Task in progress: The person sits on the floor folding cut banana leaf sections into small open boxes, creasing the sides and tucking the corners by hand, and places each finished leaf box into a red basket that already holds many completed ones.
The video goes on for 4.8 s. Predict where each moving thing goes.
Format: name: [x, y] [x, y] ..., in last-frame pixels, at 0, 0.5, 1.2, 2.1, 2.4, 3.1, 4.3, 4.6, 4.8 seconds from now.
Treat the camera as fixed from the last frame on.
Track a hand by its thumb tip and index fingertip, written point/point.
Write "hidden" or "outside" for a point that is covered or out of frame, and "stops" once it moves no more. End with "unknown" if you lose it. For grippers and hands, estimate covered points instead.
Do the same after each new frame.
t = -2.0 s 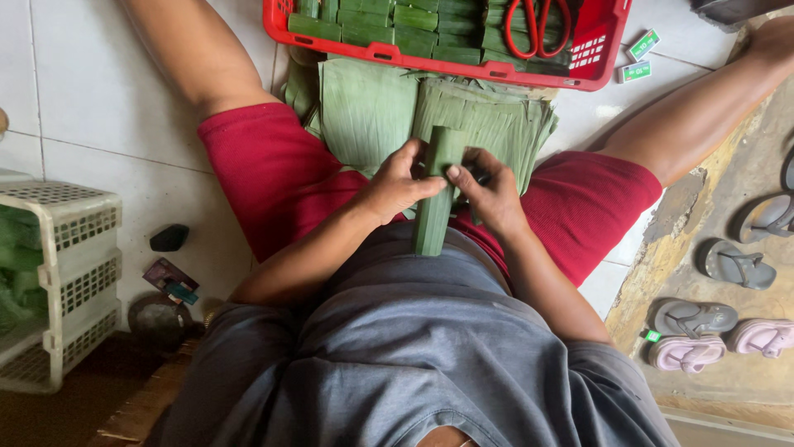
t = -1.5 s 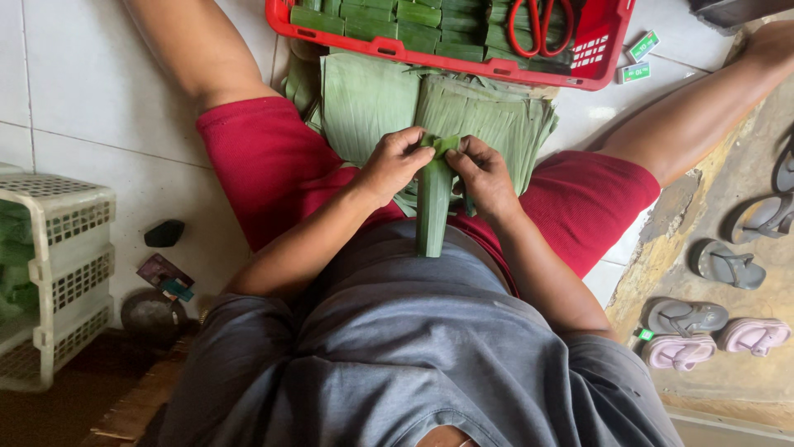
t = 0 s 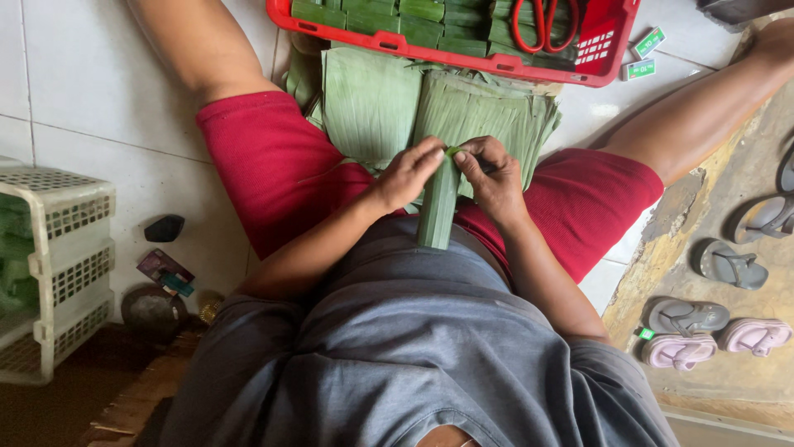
rolled banana leaf wrapper: [439, 200] [409, 205] [398, 219] [421, 175] [427, 144] [432, 212] [429, 218] [422, 201] [416, 203]
small teal stapler: [485, 165] [452, 182] [445, 191] [487, 161] [470, 192] [476, 184] [465, 197] [472, 189] [443, 190]
left hand: [444, 153]/[442, 160] [432, 155]/[431, 163] [436, 174]/[429, 171] [405, 133]/[437, 133] [439, 164]/[428, 125] [425, 183]/[438, 175] [431, 191]/[425, 188] [415, 165]/[429, 173] [418, 165]/[424, 174]
right hand: [457, 157]/[459, 156] [447, 188]/[446, 158] [432, 207]/[444, 167] [465, 160]/[475, 128] [456, 191]/[457, 164] [452, 176]/[452, 173] [441, 192]/[442, 186] [448, 180]/[450, 179] [437, 189]/[439, 167]

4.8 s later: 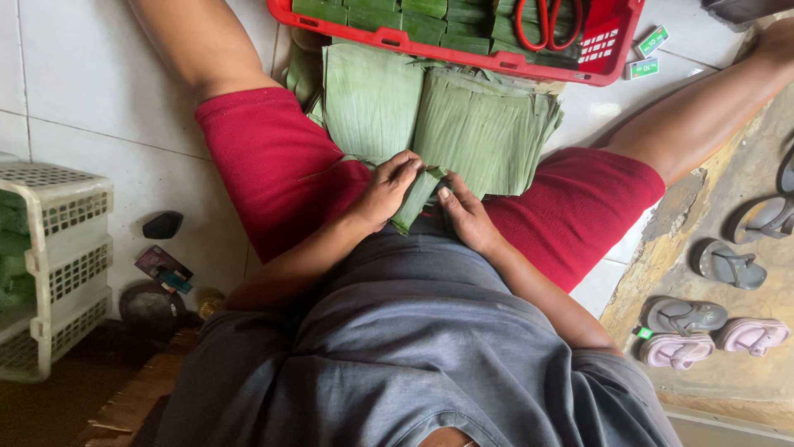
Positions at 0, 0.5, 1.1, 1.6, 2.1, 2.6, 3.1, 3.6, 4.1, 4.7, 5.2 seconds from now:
rolled banana leaf wrapper: [417, 201] [410, 210] [400, 204] hidden hidden hidden hidden hidden hidden hidden hidden
small teal stapler: [444, 187] [439, 198] [436, 198] [504, 158] [501, 166] [497, 216] [540, 155] [528, 163] [466, 158] [501, 163] [539, 151]
ribbed banana leaf sheet: [480, 129] [480, 129] [480, 129] [475, 131] [451, 137] [515, 143] [489, 133] [493, 129] [493, 129] [493, 129] hidden
pale banana leaf sheet: [371, 101] [371, 101] [371, 101] [371, 101] [371, 101] [371, 101] [371, 101] [377, 102] [396, 140] [465, 144] [484, 121]
banana leaf sheet: hidden hidden hidden hidden hidden hidden hidden hidden hidden [372, 88] [377, 112]
left hand: [419, 162]/[425, 171] [425, 179]/[422, 177] [412, 167]/[411, 174] outside [392, 138]/[389, 114] [443, 150]/[454, 139] [372, 107]/[331, 55] [334, 90]/[323, 89] [321, 113]/[321, 119] [391, 118]/[387, 91] [345, 73]/[329, 70]
right hand: [438, 187]/[440, 165] [422, 216]/[434, 177] [423, 206]/[430, 176] [488, 164]/[514, 152] [482, 160]/[497, 137] [519, 169]/[508, 150] [519, 145]/[526, 141] [523, 146]/[523, 132] [434, 155]/[430, 143] [476, 151]/[487, 152] [528, 137]/[540, 120]

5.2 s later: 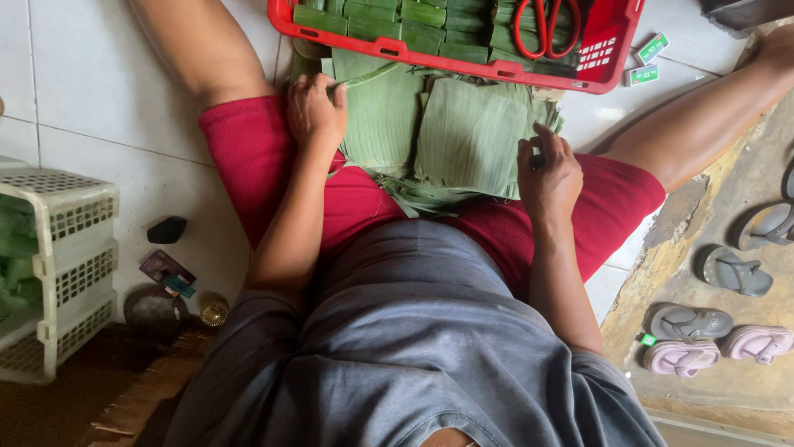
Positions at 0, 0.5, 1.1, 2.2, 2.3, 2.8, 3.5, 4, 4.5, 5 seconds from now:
small teal stapler: [536, 156] [507, 167] [464, 153] hidden hidden hidden hidden [473, 188] [475, 168] [477, 151]
banana leaf sheet: [377, 118] [381, 113] [392, 128] [424, 139] [423, 144] [422, 146] [425, 161] [438, 160] [425, 164] [421, 196]
small dark green leaf piece: hidden hidden hidden hidden hidden outside [428, 155] hidden hidden hidden
left hand: [346, 81]/[331, 77] [350, 102]/[336, 96] [328, 105]/[376, 92] [424, 127]/[423, 131] [426, 131]/[420, 142] [420, 134]/[416, 139] [424, 138]/[426, 141] [432, 161]/[440, 167] [413, 156]/[413, 155] [425, 195]/[419, 182]
right hand: [525, 142]/[536, 127] [493, 154]/[499, 135] [434, 154]/[441, 146] outside outside outside [439, 165]/[441, 144] [454, 176]/[463, 170] [428, 199]/[419, 188] [423, 208]/[429, 175]

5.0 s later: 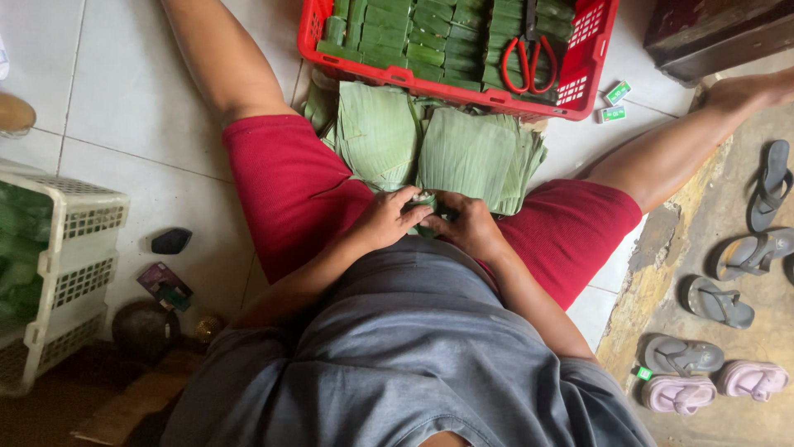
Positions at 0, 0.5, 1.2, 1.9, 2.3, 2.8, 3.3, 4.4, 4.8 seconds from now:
small teal stapler: [475, 172] [475, 162] [477, 177] [452, 191] [468, 200] [465, 217] [471, 207] [459, 211] [449, 204]
pale banana leaf sheet: [471, 155] [459, 156] [446, 171] [431, 156] [436, 187] [435, 212] [432, 227] [433, 218] [410, 223]
banana leaf sheet: [424, 211] [451, 165] hidden hidden hidden hidden hidden hidden hidden
left hand: [429, 209]/[423, 199] [432, 146]/[415, 135] [445, 176]/[445, 154] [439, 181]/[431, 135] [436, 185]/[435, 160] [437, 171]/[441, 171] [436, 187]/[443, 182] [432, 172]/[443, 184] [430, 177]/[430, 187]
right hand: [427, 222]/[432, 192] [449, 157]/[458, 154] [452, 174]/[455, 167] [426, 191]/[442, 158] [448, 194]/[451, 172] [449, 172]/[448, 173] [447, 197]/[446, 183] [458, 178]/[459, 178] [440, 210]/[439, 190]

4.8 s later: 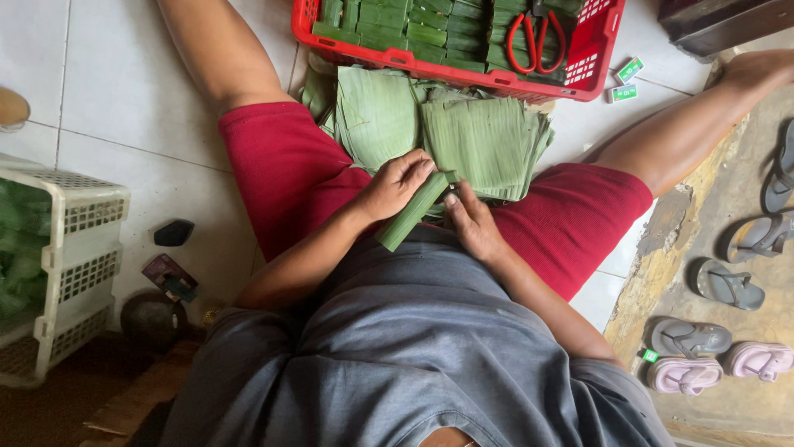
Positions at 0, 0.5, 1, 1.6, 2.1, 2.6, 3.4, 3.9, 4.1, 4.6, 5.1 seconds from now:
small teal stapler: [453, 190] [445, 202] [454, 184] [469, 209] [481, 208] [469, 226] [476, 218] [474, 206] [467, 213] [441, 209] [431, 211]
pale banana leaf sheet: [413, 211] [402, 222] [399, 217] [431, 154] [440, 216] [432, 229] [435, 228] [435, 220] [425, 210] [414, 217] [402, 228]
left hand: [432, 163]/[433, 173] [435, 184]/[428, 182] [422, 174]/[423, 182] [442, 181]/[430, 131] [439, 188]/[443, 180] [430, 203]/[433, 198] [433, 197]/[438, 195] [436, 190]/[440, 190] [421, 179]/[432, 185] [424, 188]/[423, 191] [425, 201]/[420, 199]
right hand: [443, 196]/[443, 175] [432, 216]/[444, 183] [442, 195]/[447, 162] [453, 207]/[459, 180] [459, 190]/[463, 185] [451, 213]/[452, 195] [451, 210]/[449, 203] [453, 192]/[453, 192] [453, 193]/[454, 188] [426, 225]/[436, 183] [421, 221]/[434, 197]

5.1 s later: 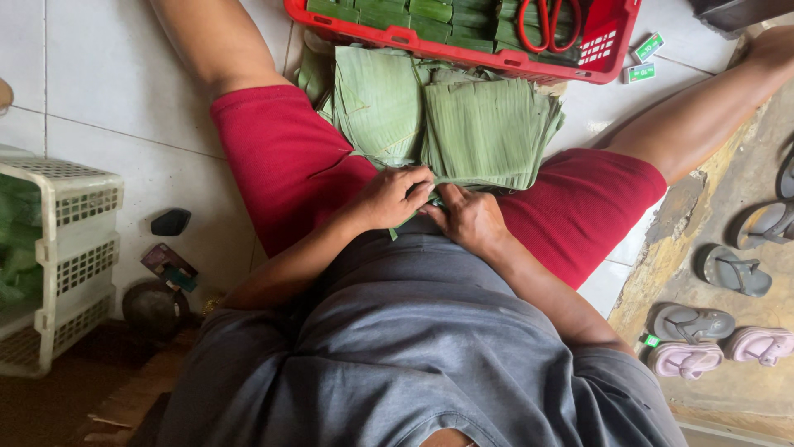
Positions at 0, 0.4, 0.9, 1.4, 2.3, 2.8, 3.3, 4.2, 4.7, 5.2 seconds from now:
small teal stapler: [435, 199] [423, 166] [439, 176] [455, 186] hidden hidden hidden hidden [495, 155] hidden
pale banana leaf sheet: [406, 216] [266, 133] hidden hidden hidden hidden hidden hidden hidden hidden
banana leaf sheet: [378, 103] [378, 103] [378, 98] [426, 112] [417, 103] [424, 109] [424, 112] [432, 104] [455, 120] [445, 145]
small dark green leaf piece: hidden hidden hidden hidden hidden hidden outside [438, 126] hidden hidden
left hand: [429, 188]/[424, 186] [234, 122]/[269, 118] [176, 147]/[187, 133] [403, 127]/[412, 123] [420, 124]/[415, 134] [429, 128]/[425, 123] [432, 141]/[420, 152] [428, 117]/[435, 112] [448, 156]/[448, 155] [429, 135]/[441, 136]
right hand: [425, 209]/[439, 184] [427, 164]/[434, 154] [394, 142]/[393, 131] [435, 165]/[431, 173] [423, 161]/[425, 123] outside outside [458, 145]/[456, 130] [469, 140]/[478, 135] [451, 179]/[456, 153]

